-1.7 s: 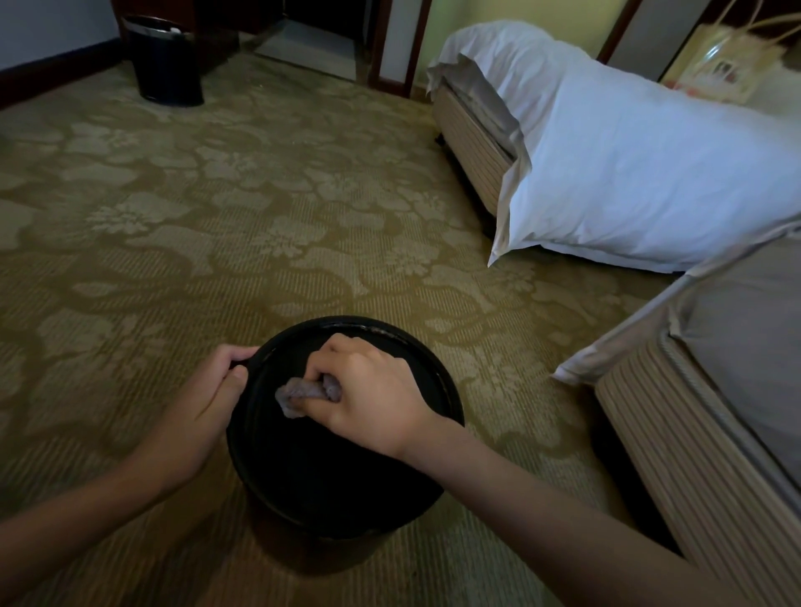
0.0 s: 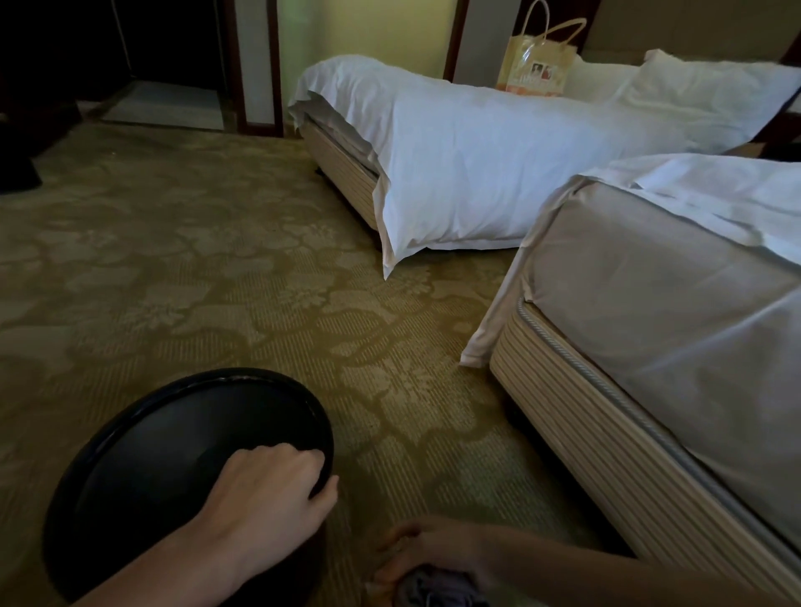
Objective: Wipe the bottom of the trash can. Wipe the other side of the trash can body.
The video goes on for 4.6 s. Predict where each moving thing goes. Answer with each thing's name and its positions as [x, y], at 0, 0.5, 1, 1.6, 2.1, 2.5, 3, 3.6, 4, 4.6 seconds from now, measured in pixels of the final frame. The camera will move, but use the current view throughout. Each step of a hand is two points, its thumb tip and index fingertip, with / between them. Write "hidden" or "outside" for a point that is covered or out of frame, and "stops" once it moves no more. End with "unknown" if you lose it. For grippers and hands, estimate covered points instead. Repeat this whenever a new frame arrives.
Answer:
black trash can with silver rim: [188, 482] [43, 552] outside [194, 498] [207, 508] [198, 505] [199, 507] [196, 512] [219, 513] [213, 530]
stained grey cleaning cloth: [436, 587] [291, 582] [113, 575] [324, 462] [269, 409] [263, 423] [227, 440] [256, 420] [50, 519] [265, 406]

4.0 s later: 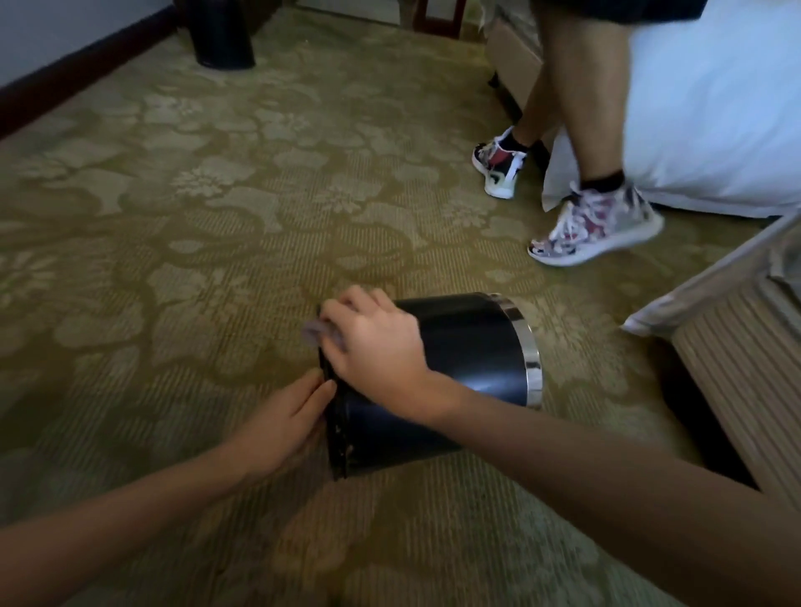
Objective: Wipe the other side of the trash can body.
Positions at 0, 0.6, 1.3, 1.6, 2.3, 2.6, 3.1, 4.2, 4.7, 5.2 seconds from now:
black trash can with silver rim: [432, 375] [429, 386] [434, 407] [432, 415] [439, 421] [444, 419] [429, 372] [424, 374] [427, 394] [434, 419]
stained grey cleaning cloth: [322, 333] [469, 302] [475, 295] [366, 328] [357, 337] [590, 352] [562, 325] [532, 303] [320, 330] [423, 306]
left hand: [335, 380]/[342, 393] [334, 347]/[337, 378] [338, 409]/[352, 430] [343, 425]/[350, 449] [342, 366]/[347, 390] [341, 368]/[344, 396] [320, 299]/[341, 340] [324, 349]/[341, 375] [334, 392]/[356, 413] [343, 452]/[365, 460]
right hand: [333, 337]/[337, 325] [468, 299]/[475, 294] [445, 295]/[459, 298] [375, 329]/[372, 323] [379, 331]/[381, 329] [565, 314]/[556, 331] [541, 289]/[522, 296] [526, 303]/[520, 306] [337, 330]/[334, 324] [418, 301]/[415, 300]

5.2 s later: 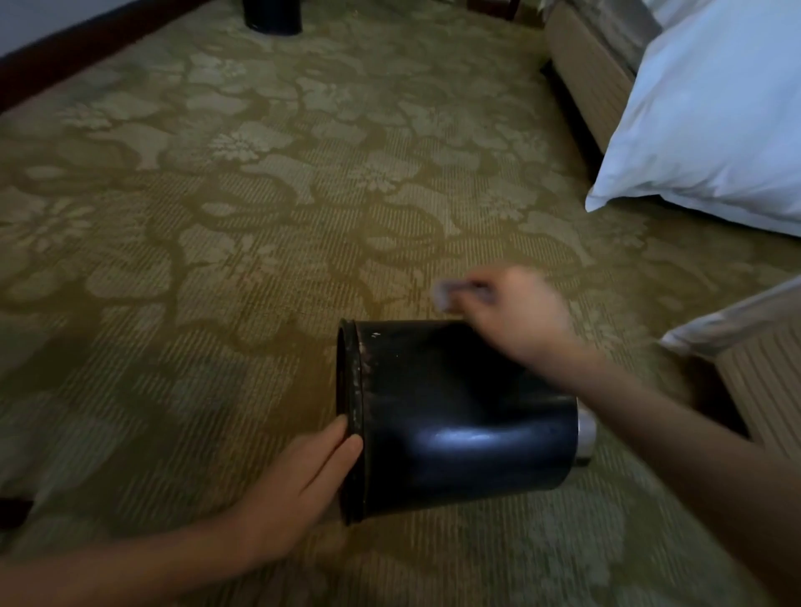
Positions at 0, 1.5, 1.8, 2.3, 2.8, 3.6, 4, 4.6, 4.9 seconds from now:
black trash can with silver rim: [461, 415] [432, 335] [437, 362] [444, 369] [438, 364] [443, 355] [439, 348] [436, 339] [438, 335]
stained grey cleaning cloth: [459, 294] [565, 357] [452, 290] [577, 279] [485, 292] [609, 304] [403, 316] [587, 302] [365, 327]
left hand: [362, 438]/[383, 449] [346, 306]/[354, 363] [361, 359]/[351, 432] [366, 391]/[353, 457] [365, 363]/[353, 436] [361, 346]/[353, 420] [349, 328]/[348, 391] [346, 342]/[345, 379] [347, 341]/[350, 374]
right hand: [455, 288]/[451, 287] [554, 319]/[542, 332] [455, 292]/[454, 283] [577, 266]/[574, 265] [499, 296]/[497, 286] [619, 303]/[619, 297] [420, 329]/[413, 307] [586, 298]/[586, 293] [387, 338]/[376, 317]

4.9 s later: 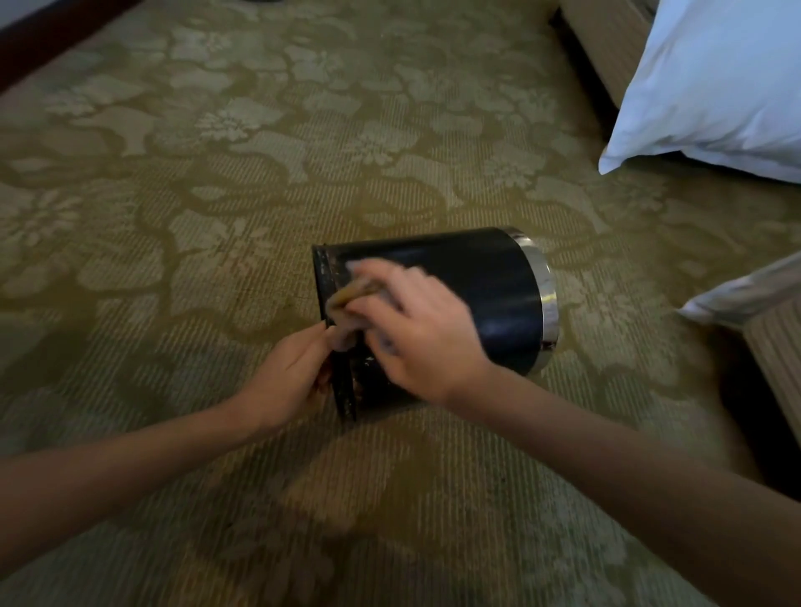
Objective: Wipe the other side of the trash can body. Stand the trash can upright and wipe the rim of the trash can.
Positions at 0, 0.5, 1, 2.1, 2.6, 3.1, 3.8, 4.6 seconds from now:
black trash can with silver rim: [436, 315] [430, 308] [415, 294] [245, 293] [215, 273] [267, 233] [263, 253] [262, 246]
stained grey cleaning cloth: [354, 310] [562, 270] [480, 251] outside outside [83, 306] [460, 341] [469, 328]
left hand: [336, 325]/[341, 361] [329, 294]/[339, 334] [324, 260]/[337, 294] [128, 357]/[182, 397] unknown
right hand: [378, 321]/[365, 298] [562, 271]/[563, 260] [501, 264]/[503, 249] [23, 397]/[45, 283] [102, 424]/[98, 311] [182, 368]/[159, 271] [455, 390]/[475, 337] [492, 325]/[489, 318]

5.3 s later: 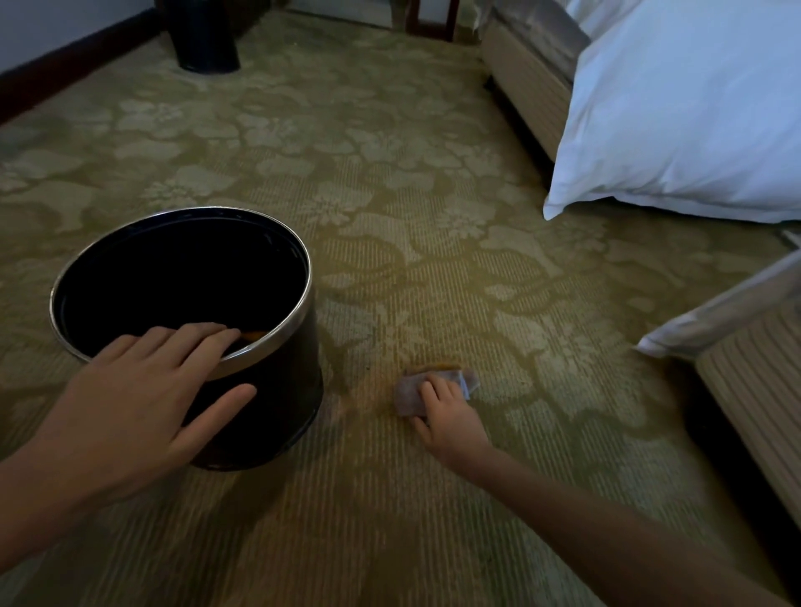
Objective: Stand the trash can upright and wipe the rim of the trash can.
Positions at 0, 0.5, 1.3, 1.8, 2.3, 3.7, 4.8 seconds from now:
black trash can with silver rim: [206, 335] [205, 337] [206, 341] [204, 315] [208, 306] [277, 365] [273, 290]
left hand: [241, 383]/[220, 340] [244, 382]/[220, 345] [227, 370]/[209, 379] [167, 237]/[155, 268] [202, 217]/[200, 243] [364, 363]/[346, 369] [288, 161]/[279, 181]

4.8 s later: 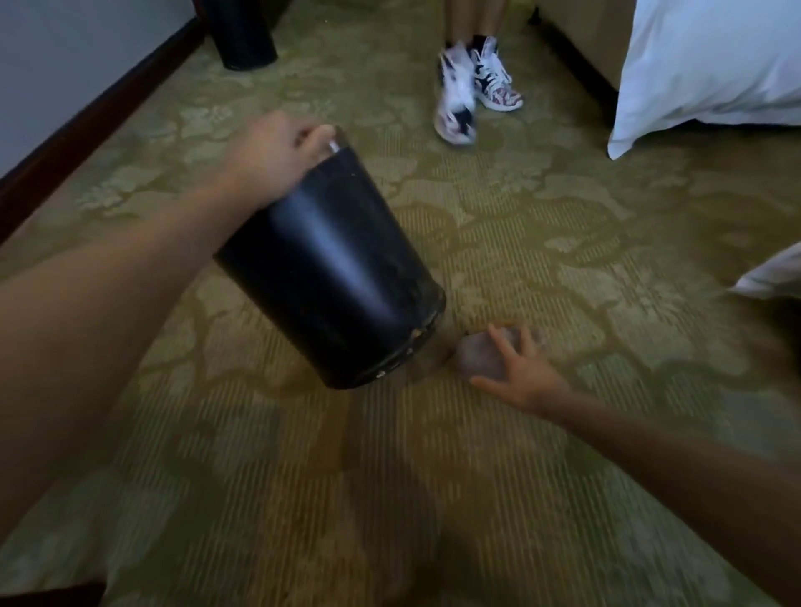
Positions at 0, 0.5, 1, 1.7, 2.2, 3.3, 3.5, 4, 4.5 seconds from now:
black trash can with silver rim: [332, 263] [306, 246] [301, 245] [305, 254] [311, 253] [335, 268] [337, 272] [297, 268] [224, 348]
stained grey cleaning cloth: [488, 353] [487, 295] [370, 273] [400, 227] [317, 276] [415, 227] [332, 203] [386, 230] [273, 307]
left hand: [331, 129]/[325, 153] [272, 119]/[269, 151] [269, 117]/[255, 160] [274, 117]/[265, 159] [279, 121]/[268, 167] [318, 142]/[311, 160] [317, 140]/[331, 181] [221, 147]/[225, 174] [88, 346]/[119, 359]
right hand: [474, 380]/[494, 328] [479, 285]/[483, 271] [323, 339]/[327, 321] [380, 226]/[414, 205] [313, 267]/[313, 247] [413, 202]/[417, 211] [319, 189]/[334, 179] [390, 213]/[397, 214] [268, 301]/[277, 289]

